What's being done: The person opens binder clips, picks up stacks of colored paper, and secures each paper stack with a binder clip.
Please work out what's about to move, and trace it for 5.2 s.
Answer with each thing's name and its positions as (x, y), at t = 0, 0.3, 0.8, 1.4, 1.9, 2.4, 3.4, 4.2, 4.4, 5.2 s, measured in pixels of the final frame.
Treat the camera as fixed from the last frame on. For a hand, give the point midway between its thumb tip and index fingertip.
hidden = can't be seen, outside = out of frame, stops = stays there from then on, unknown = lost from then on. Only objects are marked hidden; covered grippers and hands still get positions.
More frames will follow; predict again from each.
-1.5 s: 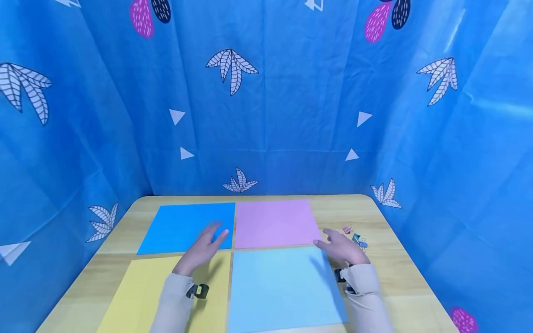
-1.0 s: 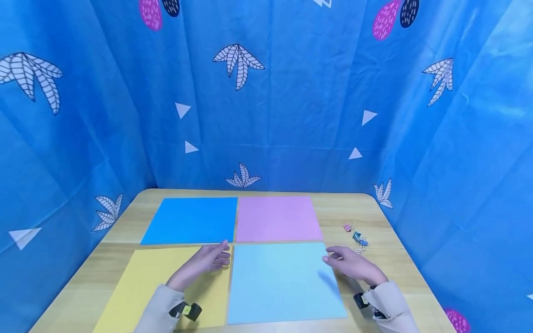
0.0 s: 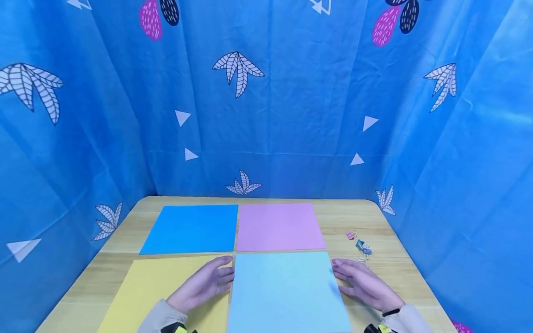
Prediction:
light blue paper stack: (286, 290) (288, 291) (290, 292) (289, 292) (284, 285) (283, 269) (283, 252) (281, 249) (280, 250) (279, 254)
left hand: (226, 260) (230, 258) (232, 258) (243, 268) (239, 263) (235, 248) (232, 249) (227, 246) (228, 247) (228, 254)

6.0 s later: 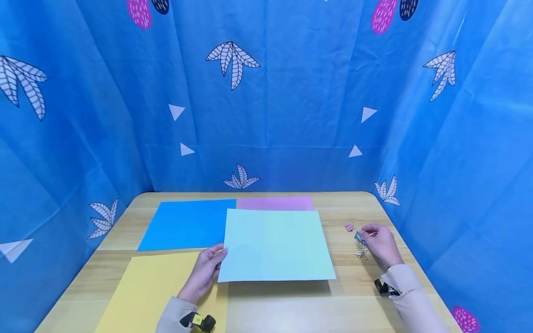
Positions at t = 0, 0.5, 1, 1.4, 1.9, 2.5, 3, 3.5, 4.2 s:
teal binder clip: (359, 236) (359, 236) (358, 236) (358, 236) (362, 237) (357, 231) (342, 234) (335, 236) (333, 251)
right hand: (359, 233) (363, 236) (358, 237) (358, 238) (366, 232) (360, 226) (346, 232) (337, 233) (332, 244)

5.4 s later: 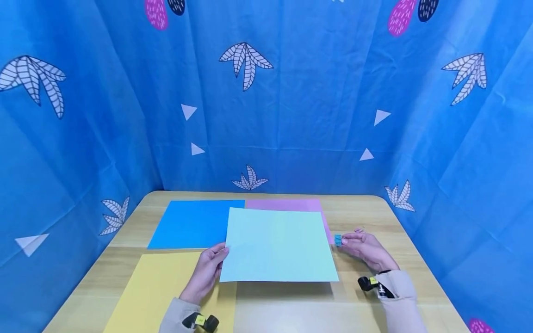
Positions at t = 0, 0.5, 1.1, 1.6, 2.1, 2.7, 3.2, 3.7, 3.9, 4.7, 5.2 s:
teal binder clip: (338, 240) (335, 237) (331, 235) (335, 234) (333, 235) (334, 234) (332, 234) (330, 234) stops
right hand: (339, 242) (336, 237) (333, 235) (335, 234) (332, 235) (336, 238) (334, 234) (332, 235) (330, 235) (326, 233) (325, 232)

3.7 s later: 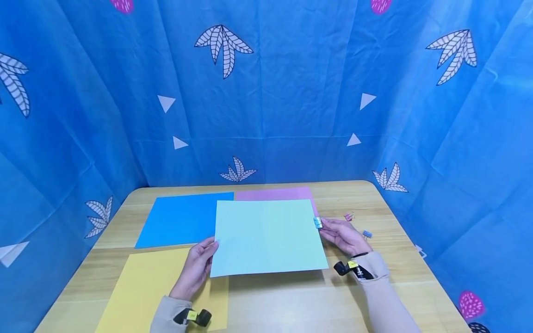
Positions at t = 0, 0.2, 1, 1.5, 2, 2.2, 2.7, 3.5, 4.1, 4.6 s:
light blue paper stack: (266, 236) (267, 236) (268, 234) (269, 235) (269, 232) (268, 233) (271, 234) (277, 248) (281, 268) (283, 270)
teal binder clip: (318, 223) (316, 223) (314, 222) (315, 221) (314, 219) (313, 221) (317, 224) (324, 234) (327, 248) (330, 252)
left hand: (216, 241) (216, 241) (217, 242) (218, 242) (217, 242) (216, 242) (219, 243) (227, 252) (228, 270) (231, 269)
right hand: (321, 223) (318, 223) (315, 222) (314, 221) (317, 218) (319, 225) (314, 241) (321, 250) (326, 267) (331, 273)

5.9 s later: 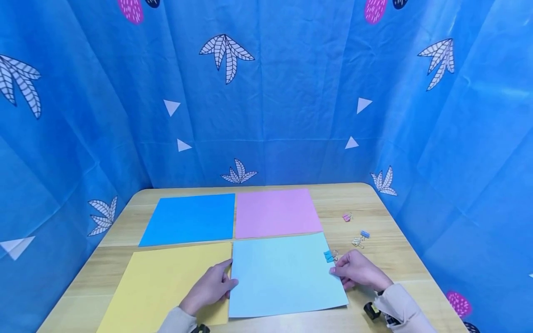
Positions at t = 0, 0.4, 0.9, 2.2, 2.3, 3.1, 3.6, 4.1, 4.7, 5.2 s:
left hand: (232, 271) (231, 270) (228, 252) (237, 215) (237, 214) (236, 214) (239, 218) (242, 214) (239, 210) (245, 206)
right hand: (330, 276) (332, 275) (335, 249) (312, 212) stops

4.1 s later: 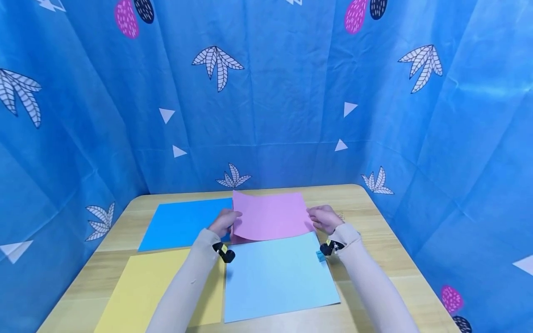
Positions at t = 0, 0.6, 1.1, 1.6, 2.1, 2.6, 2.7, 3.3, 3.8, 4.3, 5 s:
pink paper stack: (272, 216) (270, 215) (270, 213) (269, 215) (267, 210) (267, 191) (267, 190) (267, 196) (268, 197) (265, 200) (265, 213)
left hand: (236, 216) (233, 213) (239, 208) (233, 212) (228, 210) (225, 197) (225, 196) (225, 199) (227, 208) (223, 206) (220, 214)
right hand: (305, 212) (305, 212) (304, 213) (304, 212) (304, 210) (304, 191) (304, 190) (303, 196) (304, 201) (304, 200) (303, 211)

